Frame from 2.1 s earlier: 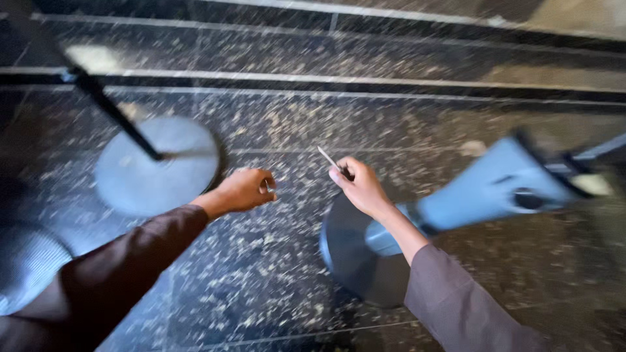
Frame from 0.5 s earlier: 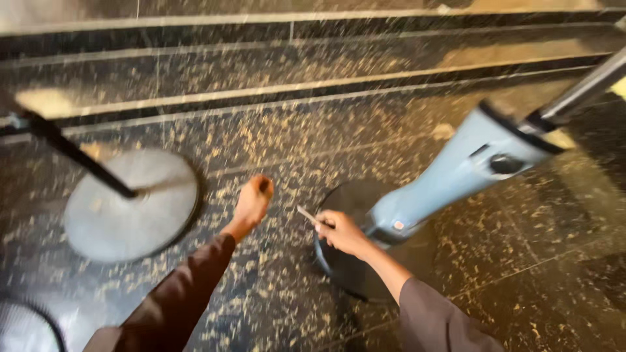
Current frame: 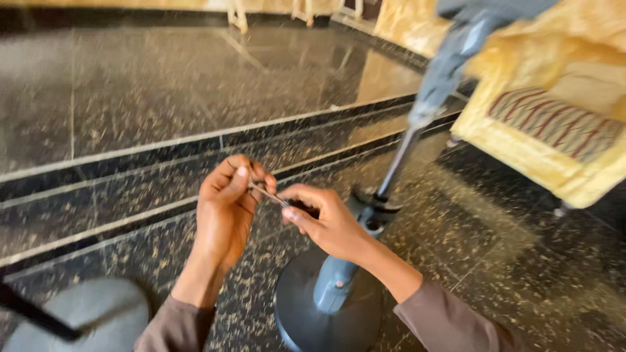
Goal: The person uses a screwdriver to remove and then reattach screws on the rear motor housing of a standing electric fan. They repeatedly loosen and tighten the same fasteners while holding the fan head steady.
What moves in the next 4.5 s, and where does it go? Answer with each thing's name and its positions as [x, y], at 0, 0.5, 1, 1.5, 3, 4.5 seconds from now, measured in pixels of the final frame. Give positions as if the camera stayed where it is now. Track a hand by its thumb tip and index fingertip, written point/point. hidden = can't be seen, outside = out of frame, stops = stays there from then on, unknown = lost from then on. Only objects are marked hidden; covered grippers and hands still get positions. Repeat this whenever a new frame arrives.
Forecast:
black-handled screwdriver: [287, 203] [386, 182] [419, 173] [433, 160] [450, 149] [581, 75]
blue-grey pedestal fan: [381, 196] [381, 196] [381, 196] [381, 196] [381, 196] [377, 167]
small metal screw: [250, 184] [359, 147] [394, 128] [413, 109] [430, 90] [526, 25]
left hand: [243, 163]/[254, 168] [350, 142]/[358, 144] [390, 119]/[400, 122] [407, 99]/[419, 99] [422, 84]/[438, 90] [461, 58]/outside
right hand: [283, 213]/[276, 204] [384, 191]/[375, 179] [415, 181]/[405, 164] [431, 168]/[419, 153] [444, 155]/[445, 140] [570, 92]/[572, 63]

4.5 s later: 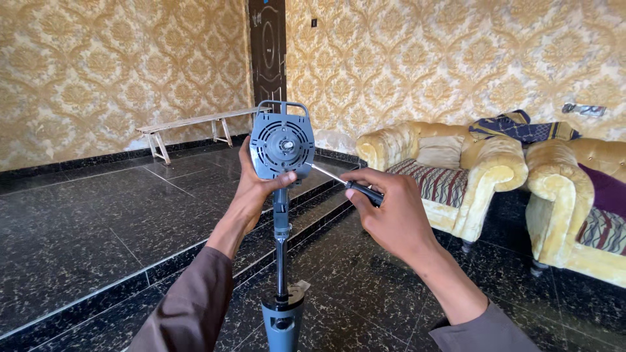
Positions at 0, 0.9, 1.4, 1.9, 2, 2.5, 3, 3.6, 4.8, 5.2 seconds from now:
black-handled screwdriver: [348, 184] [336, 176] [333, 170] [331, 169] [331, 169] [330, 169] [361, 238] outside outside [402, 321]
blue-grey pedestal fan: [282, 259] [279, 260] [279, 260] [280, 259] [280, 259] [280, 259] [286, 273] stops
small metal screw: [307, 163] [300, 166] [298, 164] [298, 166] [298, 166] hidden hidden hidden hidden [355, 305]
left hand: [294, 178]/[247, 139] [296, 178]/[259, 140] [297, 177]/[256, 140] [300, 177]/[255, 138] [300, 176]/[255, 137] [299, 170]/[252, 137] [273, 228]/[238, 210] outside outside [349, 307]/[353, 302]
right hand: [347, 195]/[341, 178] [338, 182]/[333, 174] [338, 179]/[330, 172] [338, 178]/[329, 170] [338, 177]/[328, 168] [336, 180]/[327, 171] [362, 241]/[350, 233] outside outside [402, 329]/[396, 314]

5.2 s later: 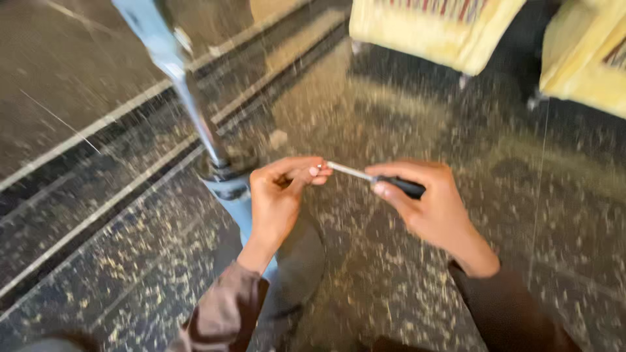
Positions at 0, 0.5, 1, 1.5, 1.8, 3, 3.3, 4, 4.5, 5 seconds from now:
black-handled screwdriver: [378, 180] [345, 156] [338, 148] [317, 144] [316, 128] [290, 122] [295, 116] [300, 82] [245, 121] [245, 121]
small metal screw: [322, 165] [270, 130] [262, 123] [240, 119] [233, 87] hidden hidden [259, 115] [181, 57] [184, 55]
left hand: [314, 168]/[319, 162] [263, 130]/[274, 123] [252, 122]/[264, 114] [217, 121]/[237, 107] [216, 86]/[241, 76] [120, 61]/[216, 28] [157, 65]/[227, 48] [249, 117]/[259, 121] [164, 66]/[180, 63] [167, 62]/[186, 56]
right hand: [376, 189]/[371, 172] [347, 165]/[339, 143] [337, 163]/[327, 138] [315, 159]/[301, 130] [317, 145]/[305, 112] [246, 144]/[249, 124] [261, 136]/[258, 136] [269, 104]/[255, 87] [240, 127]/[227, 104] [241, 126]/[225, 96]

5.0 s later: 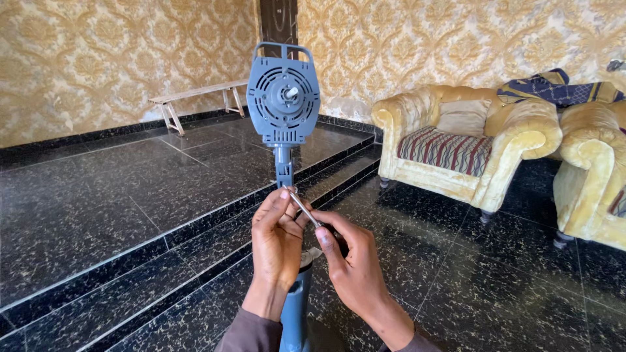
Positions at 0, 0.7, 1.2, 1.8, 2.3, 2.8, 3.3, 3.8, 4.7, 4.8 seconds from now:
black-handled screwdriver: [319, 227] [338, 204] [359, 181] [349, 136] [341, 131] [339, 134] [338, 133] [338, 133] [332, 134] [330, 134]
blue-grey pedestal fan: [285, 178] [285, 178] [285, 178] [283, 228] stops
small metal screw: [291, 192] [314, 159] [325, 137] [307, 115] [303, 117] stops
left hand: [282, 195]/[291, 192] [313, 172]/[325, 169] [288, 155]/[244, 128] [302, 132]/[236, 94] [303, 132]/[244, 98] [302, 132]/[245, 96] [302, 132]/[246, 96] [303, 132]/[246, 97] [298, 128]/[247, 100] [298, 128]/[247, 100]
right hand: [317, 229]/[309, 213] [336, 210]/[333, 201] [359, 192]/[357, 175] [346, 146]/[341, 131] [340, 137]/[336, 127] [338, 141]/[335, 129] [337, 141]/[335, 131] [338, 142]/[336, 132] [335, 144]/[331, 133] [333, 144]/[330, 131]

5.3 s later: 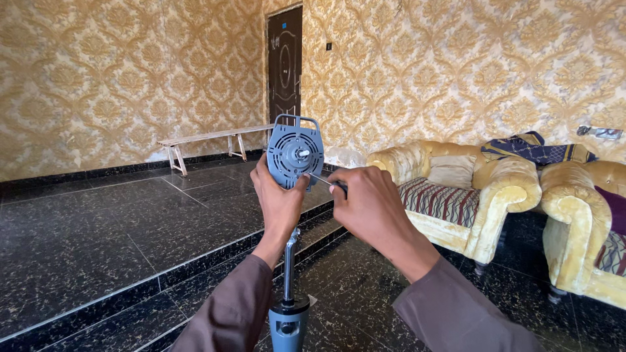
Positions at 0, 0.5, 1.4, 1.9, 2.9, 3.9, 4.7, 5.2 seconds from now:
black-handled screwdriver: [333, 184] [329, 175] stops
blue-grey pedestal fan: [289, 270] [288, 266] [286, 275] [289, 277] [290, 284] [295, 300] stops
left hand: [306, 179]/[264, 153] [311, 182]/[269, 167] [307, 180]/[272, 175] [306, 177]/[269, 172] [316, 183]/[273, 172] stops
right hand: [339, 192]/[332, 184] [337, 178]/[332, 175] [342, 181]/[331, 169] [331, 182]/[328, 175] [367, 171]/[353, 169] [356, 180]/[342, 174] [355, 181]/[342, 179] [360, 186]/[348, 177]

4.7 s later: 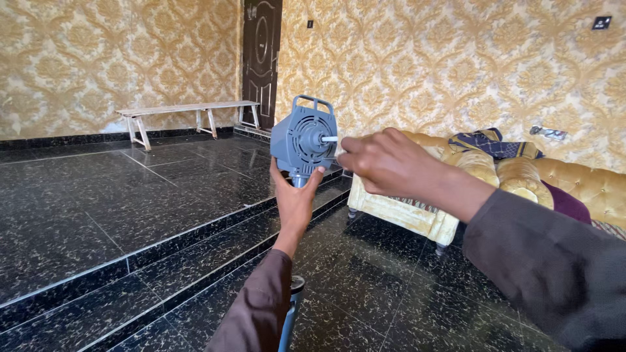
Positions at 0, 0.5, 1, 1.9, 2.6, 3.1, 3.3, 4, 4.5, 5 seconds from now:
black-handled screwdriver: [340, 159] [342, 160] [354, 166] [348, 161] [347, 158] [345, 158] [344, 157] [347, 161] stops
blue-grey pedestal fan: [295, 282] [295, 280] [301, 280] [300, 279] [302, 280] [299, 283] [299, 278] [293, 259] stops
left hand: [324, 169]/[273, 155] [324, 167]/[272, 154] [328, 168]/[271, 153] [324, 167]/[280, 156] [327, 169]/[276, 155] [323, 168]/[276, 159] [323, 168]/[275, 159] [329, 165]/[263, 143] stops
right hand: [365, 166]/[352, 163] [370, 171]/[357, 162] [362, 177]/[352, 157] [378, 181]/[352, 160] [375, 170]/[353, 153] [350, 166]/[346, 159] [370, 171]/[351, 158] [350, 160]/[345, 160] [368, 178]/[346, 160] [366, 175]/[351, 164]

